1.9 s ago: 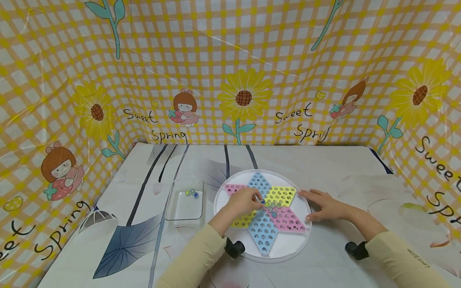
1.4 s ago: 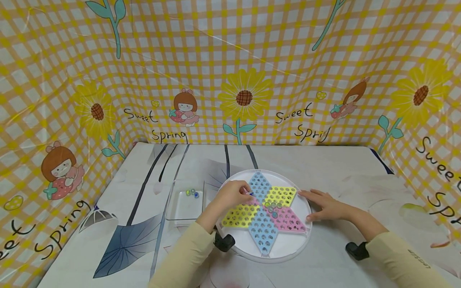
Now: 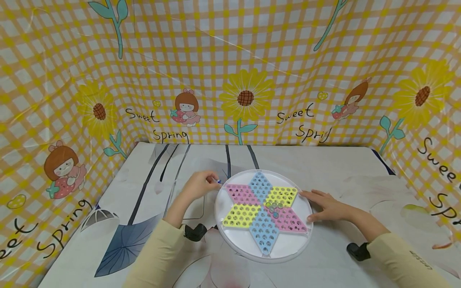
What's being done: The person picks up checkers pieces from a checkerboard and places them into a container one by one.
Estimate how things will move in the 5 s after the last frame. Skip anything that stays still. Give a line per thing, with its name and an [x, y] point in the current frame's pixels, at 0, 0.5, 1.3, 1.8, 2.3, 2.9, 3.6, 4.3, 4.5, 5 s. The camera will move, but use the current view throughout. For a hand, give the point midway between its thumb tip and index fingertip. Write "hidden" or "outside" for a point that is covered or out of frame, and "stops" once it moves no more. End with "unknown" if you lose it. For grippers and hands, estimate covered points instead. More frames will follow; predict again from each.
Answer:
dark blue glass marble: [219, 182] [203, 179] [189, 181] [191, 188] [193, 196] stops
left hand: [232, 183] [217, 179] [202, 182] [198, 185] [201, 184] [218, 182] [248, 188] [268, 196] [273, 200] [279, 204]

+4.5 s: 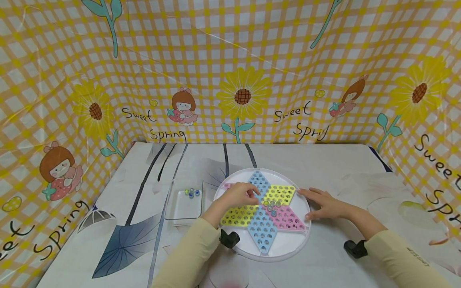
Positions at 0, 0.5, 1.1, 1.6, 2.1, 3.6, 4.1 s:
yellow glass marble: [266, 203] [266, 203] [266, 203] [266, 203] [265, 202] [245, 189] [233, 185]
left hand: [271, 198] [277, 202] [278, 203] [278, 203] [277, 203] [257, 190] [246, 186]

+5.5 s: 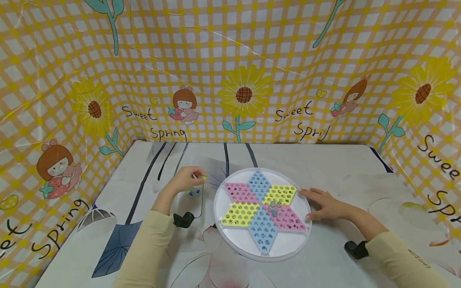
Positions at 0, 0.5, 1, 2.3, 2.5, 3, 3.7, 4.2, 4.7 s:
yellow glass marble: [205, 178] [195, 177] [189, 178] hidden hidden hidden [178, 208] stops
left hand: [218, 179] [209, 178] [202, 179] [219, 178] [226, 178] [244, 183] [263, 196] [273, 202] [279, 207]

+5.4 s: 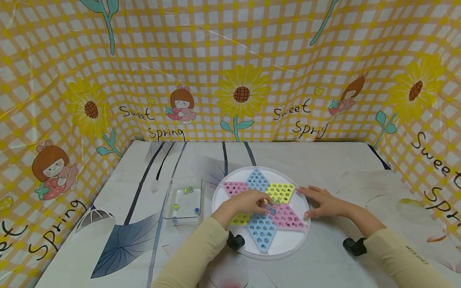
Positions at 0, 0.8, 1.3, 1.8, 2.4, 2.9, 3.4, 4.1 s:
clear glass marble: [268, 206] [269, 206] [269, 206] [268, 203] [260, 196] [244, 188] [226, 182] [206, 180]
left hand: [281, 208] [281, 206] [280, 206] [279, 204] [271, 196] [256, 189] [239, 183] [219, 181]

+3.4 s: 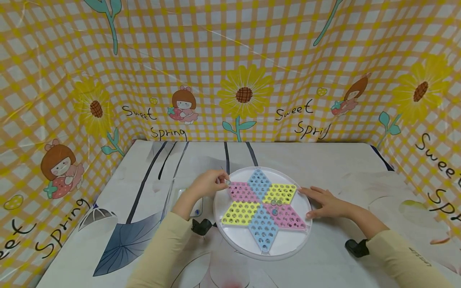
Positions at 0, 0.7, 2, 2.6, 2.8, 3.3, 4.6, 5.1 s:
clear glass marble: [228, 182] [207, 180] [191, 185] [199, 190] stops
left hand: [241, 183] [221, 181] [202, 184] [207, 181] [211, 179] [225, 177] [275, 198] [285, 206]

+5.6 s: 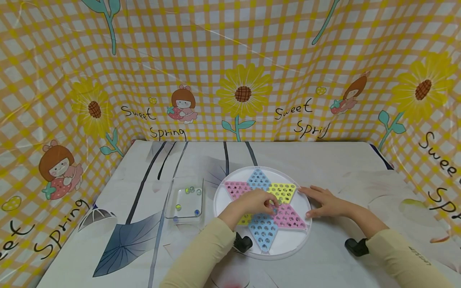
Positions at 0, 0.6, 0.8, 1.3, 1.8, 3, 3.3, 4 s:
light blue glass marble: [274, 211] [274, 211] [274, 211] [275, 210] [273, 207] [249, 191] [241, 187] [222, 180]
left hand: [287, 210] [286, 212] [286, 212] [287, 212] [285, 208] [261, 191] [253, 187] [235, 181]

